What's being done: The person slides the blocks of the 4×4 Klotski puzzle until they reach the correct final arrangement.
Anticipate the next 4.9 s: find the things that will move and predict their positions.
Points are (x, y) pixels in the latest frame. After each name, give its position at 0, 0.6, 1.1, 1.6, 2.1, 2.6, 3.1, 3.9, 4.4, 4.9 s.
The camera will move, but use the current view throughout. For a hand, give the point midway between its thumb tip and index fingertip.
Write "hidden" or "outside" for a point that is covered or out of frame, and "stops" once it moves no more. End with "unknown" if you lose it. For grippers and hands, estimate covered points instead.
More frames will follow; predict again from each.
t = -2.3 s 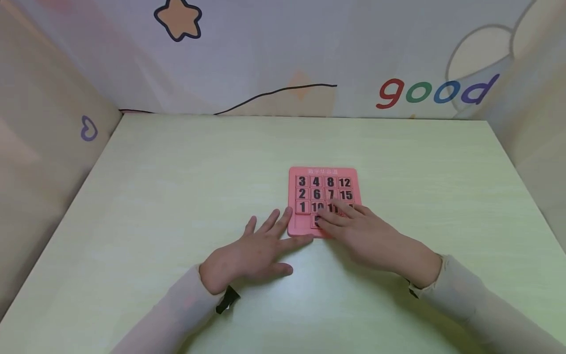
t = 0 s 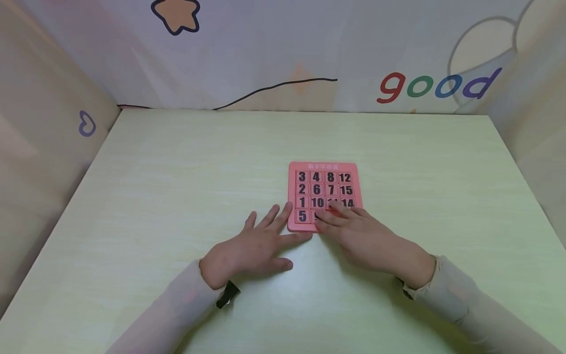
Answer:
pink number 13 tile: hidden hidden (349, 217) (335, 217) stops
pink number 14 tile: (348, 204) (348, 204) (348, 204) (348, 204) (348, 203) (347, 206) (348, 218) stops
pink number 15 tile: (347, 191) (347, 191) (347, 191) (347, 191) (347, 191) (347, 191) (347, 191) (346, 191) (346, 201) (347, 204)
right hand: (327, 228) (336, 226) (356, 229) (345, 229) (346, 222) (350, 219) (352, 230) (350, 204) (352, 215) (352, 216)

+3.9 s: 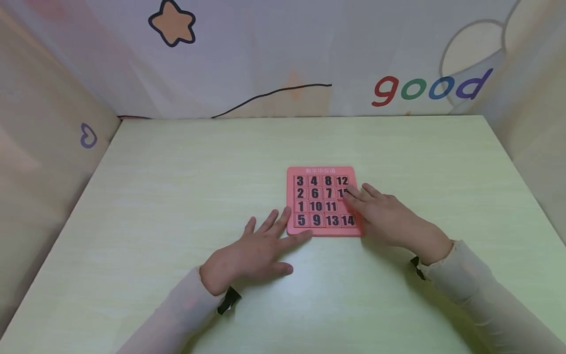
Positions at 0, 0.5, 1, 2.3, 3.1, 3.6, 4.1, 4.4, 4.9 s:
pink number 15 tile: (344, 194) (344, 204) (345, 207) hidden (344, 208) (344, 208) (344, 208) (344, 208) hidden
pink number 12 tile: (342, 181) (342, 181) (342, 181) (343, 194) hidden hidden (342, 195) (342, 195) hidden
pink number 8 tile: (328, 181) (328, 181) (328, 181) (328, 181) (329, 181) (330, 180) (342, 181) (342, 180) hidden
right hand: (348, 207) (350, 218) (350, 219) (343, 207) (333, 197) (331, 192) (341, 194) (342, 193) (320, 193)

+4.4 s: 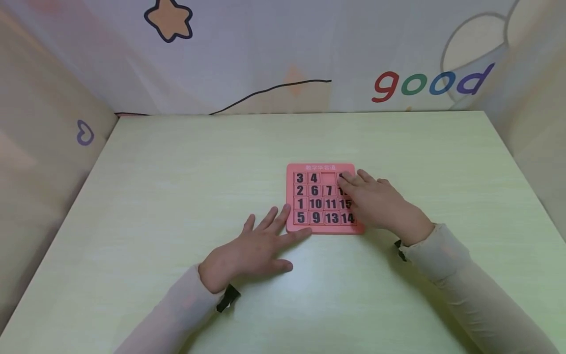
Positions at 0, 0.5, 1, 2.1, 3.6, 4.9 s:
pink number 3 tile: (300, 178) (300, 178) (300, 178) (300, 178) (314, 177) hidden
pink number 2 tile: (300, 191) (300, 191) (300, 191) (300, 191) (300, 191) (300, 179)
right hand: (342, 190) (320, 190) (325, 190) (321, 187) (313, 194) (307, 193)

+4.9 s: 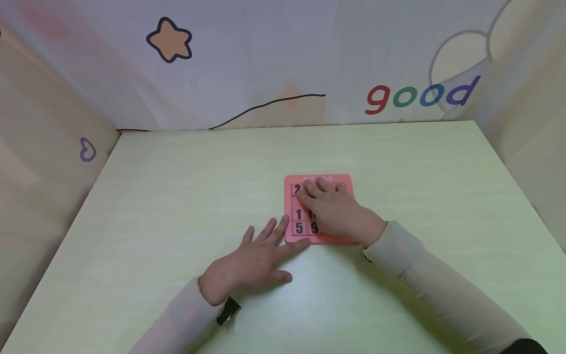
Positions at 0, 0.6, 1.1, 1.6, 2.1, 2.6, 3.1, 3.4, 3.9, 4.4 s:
pink number 1 tile: (299, 214) (299, 214) (298, 210) (298, 202) stops
pink number 5 tile: (299, 228) (299, 228) (299, 228) (299, 228) (299, 228) (298, 215) stops
pink number 9 tile: (314, 228) (314, 228) (314, 228) (314, 228) (314, 228) (314, 228) (314, 228) (313, 228) (298, 227) (299, 228)
right hand: (305, 204) (308, 216) (310, 223) (307, 216) (310, 234) (307, 226) (328, 232) (325, 237) (308, 239) (331, 236)

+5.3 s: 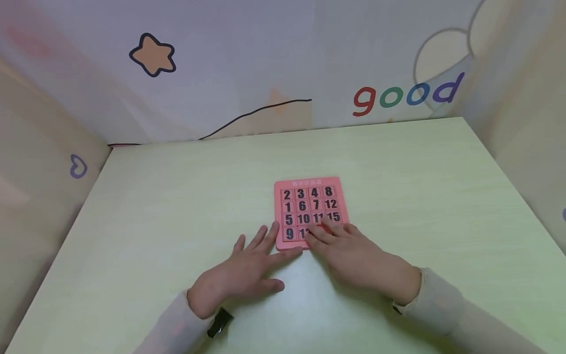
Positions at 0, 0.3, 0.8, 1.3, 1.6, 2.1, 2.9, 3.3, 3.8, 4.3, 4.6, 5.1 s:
pink number 14 tile: hidden (335, 232) (333, 232) (318, 234) stops
pink number 15 tile: (333, 217) (333, 217) (333, 217) (333, 217) (334, 220) (334, 224) (334, 232) stops
pink number 12 tile: (331, 204) (331, 204) (331, 204) (331, 204) (331, 204) (331, 204) (331, 204) (331, 204) (330, 205) (333, 217) stops
right hand: (316, 243) (338, 237) (335, 242) (321, 243) (329, 229) (334, 228) (336, 242) (337, 234) (333, 213) (337, 230) (334, 222) (332, 198)

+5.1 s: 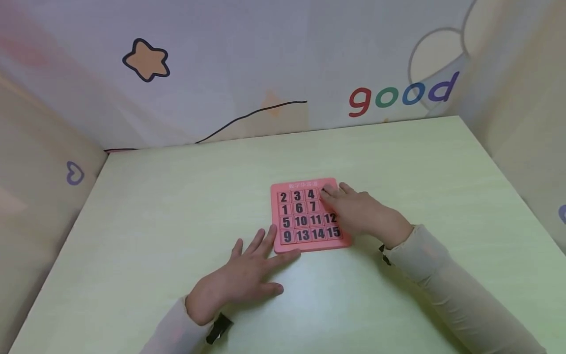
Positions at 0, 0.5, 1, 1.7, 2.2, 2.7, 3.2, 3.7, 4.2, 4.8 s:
pink number 8 tile: (325, 193) (326, 205) hidden hidden (328, 205) hidden hidden hidden hidden hidden
pink number 4 tile: (310, 195) (310, 195) (311, 194) (313, 194) (324, 193) hidden hidden hidden (325, 192) hidden
pink number 3 tile: (297, 196) (297, 196) (297, 196) (297, 196) (297, 196) (297, 195) (310, 195) (311, 193) (311, 191) hidden
pink number 2 tile: (283, 198) (283, 198) (283, 198) (283, 198) (283, 198) (283, 198) (283, 198) (283, 198) (286, 198) (298, 196)
right hand: (329, 200) (329, 220) (310, 204) (312, 209) (325, 205) (298, 203) (309, 203) (299, 200) (290, 208) (300, 206)

